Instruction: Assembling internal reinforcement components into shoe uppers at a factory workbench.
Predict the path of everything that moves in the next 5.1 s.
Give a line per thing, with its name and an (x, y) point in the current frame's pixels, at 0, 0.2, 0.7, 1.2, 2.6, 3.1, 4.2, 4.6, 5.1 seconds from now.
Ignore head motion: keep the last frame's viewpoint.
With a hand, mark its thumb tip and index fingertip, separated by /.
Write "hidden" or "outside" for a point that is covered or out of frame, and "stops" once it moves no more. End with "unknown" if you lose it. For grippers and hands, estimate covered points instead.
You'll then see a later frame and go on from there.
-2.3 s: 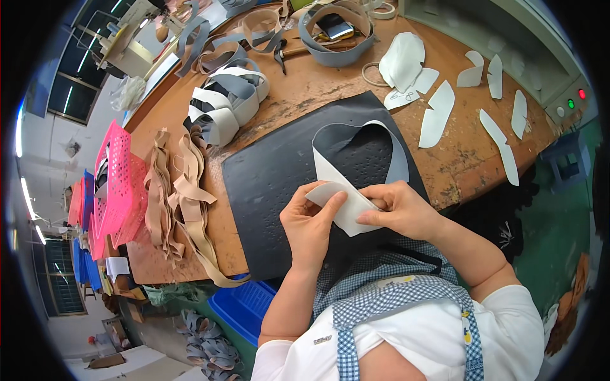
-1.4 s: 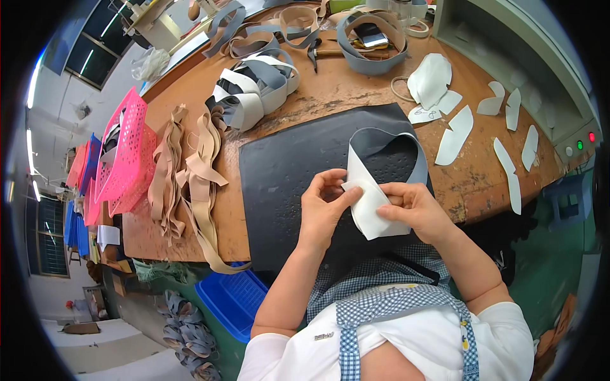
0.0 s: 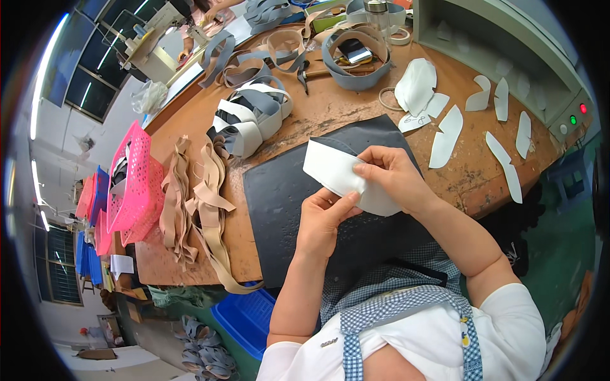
gray and white looped shoe upper: (351, 177) (347, 173) (354, 179) (345, 194) (345, 244) (292, 150) (312, 169) stops
bunch of tan lining strips: (210, 202) (210, 202) (210, 202) (210, 202) (210, 202) (210, 202) (186, 243) (214, 212) (198, 213)
left hand: (352, 193)/(353, 184) (350, 193)/(349, 182) (344, 193)/(349, 187) (319, 190)/(324, 184) (325, 270)/(349, 260) (262, 190)/(246, 165) (161, 221)/(164, 217) (182, 200)/(185, 193) (173, 192)/(175, 186)
right hand: (355, 169)/(353, 171) (352, 165)/(350, 167) (352, 168)/(350, 174) (347, 201)/(352, 207) (413, 227)/(374, 249) (336, 100)/(328, 101) (310, 182)/(300, 183) (229, 218)/(237, 209) (230, 205)/(243, 198)

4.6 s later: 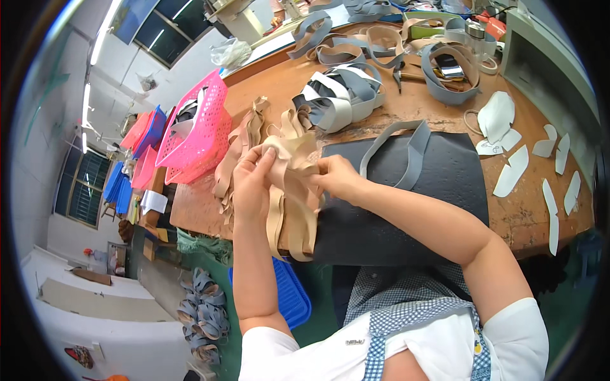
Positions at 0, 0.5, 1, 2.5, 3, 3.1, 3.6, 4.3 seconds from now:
gray and white looped shoe upper: (396, 157) (396, 157) (396, 157) (396, 157) (396, 157) (396, 157) (396, 157) (420, 175)
tan lining strip: hidden (307, 175) (341, 206) (496, 169) (464, 204) (464, 204) (463, 207) (413, 232)
bunch of tan lining strips: (293, 171) (280, 166) (231, 156) (294, 157) stops
left hand: (265, 149)/(269, 144) (259, 139)/(262, 134) (194, 121)/(201, 119) (442, 240)/(441, 226) (441, 223)/(436, 226) (438, 222)/(435, 226) (429, 221)/(433, 227) (405, 208)/(410, 187)
right hand: (304, 182)/(310, 177) (313, 169)/(325, 167) (347, 199)/(347, 210) (484, 195)/(482, 182) (448, 227)/(445, 217) (447, 227)/(444, 218) (445, 230)/(443, 222) (425, 201)/(418, 197)

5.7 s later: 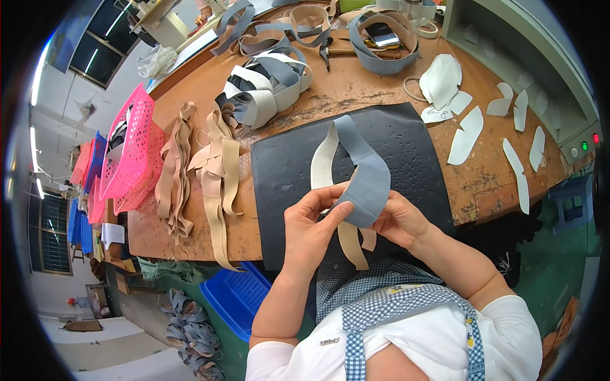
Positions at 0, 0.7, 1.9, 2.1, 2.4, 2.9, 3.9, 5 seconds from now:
gray and white looped shoe upper: (357, 173) (358, 171) (348, 184) (348, 185) (347, 179) (359, 171) (360, 175) (362, 188)
tan lining strip: (353, 238) (356, 236) (361, 250) (362, 250) (352, 233) (357, 195) (356, 190) (357, 184)
left hand: (351, 205)/(345, 189) (345, 205)/(341, 198) (347, 204)/(347, 192) (348, 199)/(350, 192) (340, 192)/(343, 195) (362, 221)/(351, 199) (362, 213)/(361, 204) (363, 211)/(365, 204)
right hand: (370, 200)/(354, 192) (374, 195)/(373, 181) (372, 206)/(359, 187) (370, 210)/(358, 192) (369, 228)/(355, 204) (377, 194)/(363, 180) (370, 191)/(367, 177) (368, 190)/(363, 174)

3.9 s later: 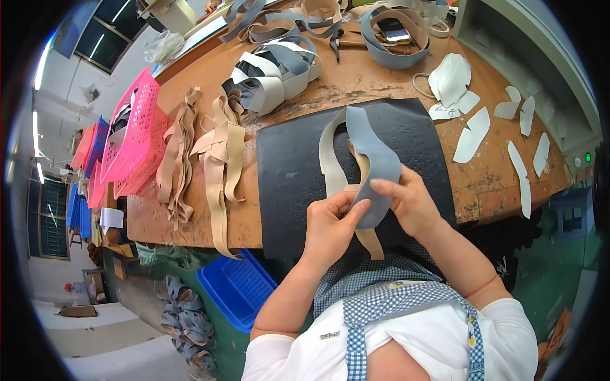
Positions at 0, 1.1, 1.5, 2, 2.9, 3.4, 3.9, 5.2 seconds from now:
gray and white looped shoe upper: (366, 166) (368, 180) (369, 181) (367, 182) (348, 150) (349, 154) (345, 154) (342, 155)
tan lining strip: (362, 181) (364, 175) (364, 172) (367, 175) (358, 163) (348, 161) (339, 166) (332, 166)
left hand: (367, 204)/(366, 195) (368, 203)/(370, 195) (368, 201)/(368, 197) (368, 207)/(369, 205) (329, 200)/(329, 200) (326, 188)/(329, 173) (323, 195)/(327, 182) (319, 199)/(320, 188)
right hand: (376, 182)/(373, 168) (374, 181)/(370, 165) (382, 167)/(375, 155) (375, 163)/(375, 149) (367, 199)/(362, 166) (367, 201)/(363, 167) (357, 209)/(353, 180) (353, 209)/(349, 183)

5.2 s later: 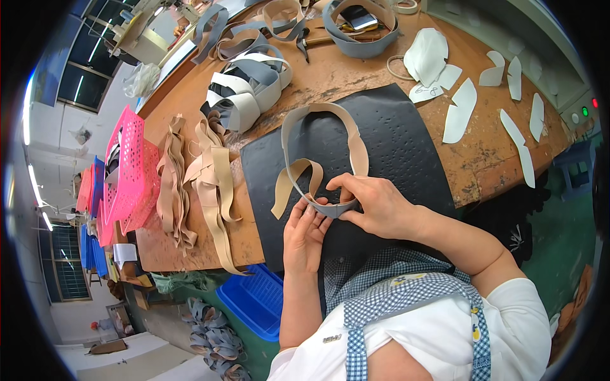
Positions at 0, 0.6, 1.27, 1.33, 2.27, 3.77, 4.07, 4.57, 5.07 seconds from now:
gray and white looped shoe upper: (324, 160) (325, 160) (320, 153) (319, 152) (322, 155) (332, 166) (333, 171) (327, 188) (327, 182)
tan lining strip: (316, 173) (317, 174) (311, 175) (309, 176) (314, 175) (335, 176) (335, 174) (337, 186) (327, 184)
left hand: (309, 208)/(310, 196) (308, 208)/(310, 196) (333, 203)/(328, 192) (333, 201)/(327, 193) unknown
right hand: (344, 213)/(335, 188) (344, 213)/(336, 189) (351, 197)/(324, 166) (349, 189)/(326, 160) (360, 179)/(354, 172) (356, 214)/(346, 176) (360, 216)/(354, 180) (357, 220)/(351, 182) (353, 226)/(349, 188)

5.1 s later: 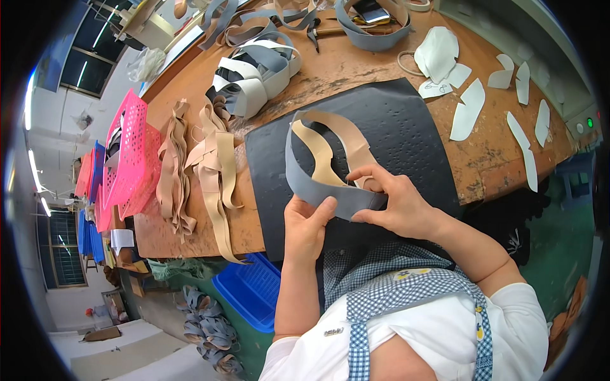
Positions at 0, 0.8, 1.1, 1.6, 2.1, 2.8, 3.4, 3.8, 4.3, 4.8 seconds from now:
gray and white looped shoe upper: (334, 171) (339, 171) (342, 171) (342, 176) (343, 180) (341, 181) (340, 178) (311, 155) (315, 161) (333, 163)
tan lining strip: (334, 173) (335, 169) (339, 167) (340, 171) (341, 172) (339, 171) (342, 143) (354, 114) (298, 144) (314, 147)
left hand: (320, 199)/(326, 182) (345, 195)/(339, 185) (335, 192)/(334, 183) (343, 197)/(341, 187) (338, 198)/(336, 191) (322, 192)/(322, 192) (319, 202)/(316, 191) (275, 200)/(263, 193) (331, 179)/(326, 174) (329, 193)/(329, 182)
right hand: (358, 217)/(355, 179) (358, 205)/(356, 185) (364, 203)/(361, 194) (362, 202)/(364, 203) (360, 202)/(355, 193) (359, 207)/(351, 194) (356, 134)/(356, 133) (374, 80)/(374, 78) (328, 106)/(319, 102) (352, 198)/(337, 169)

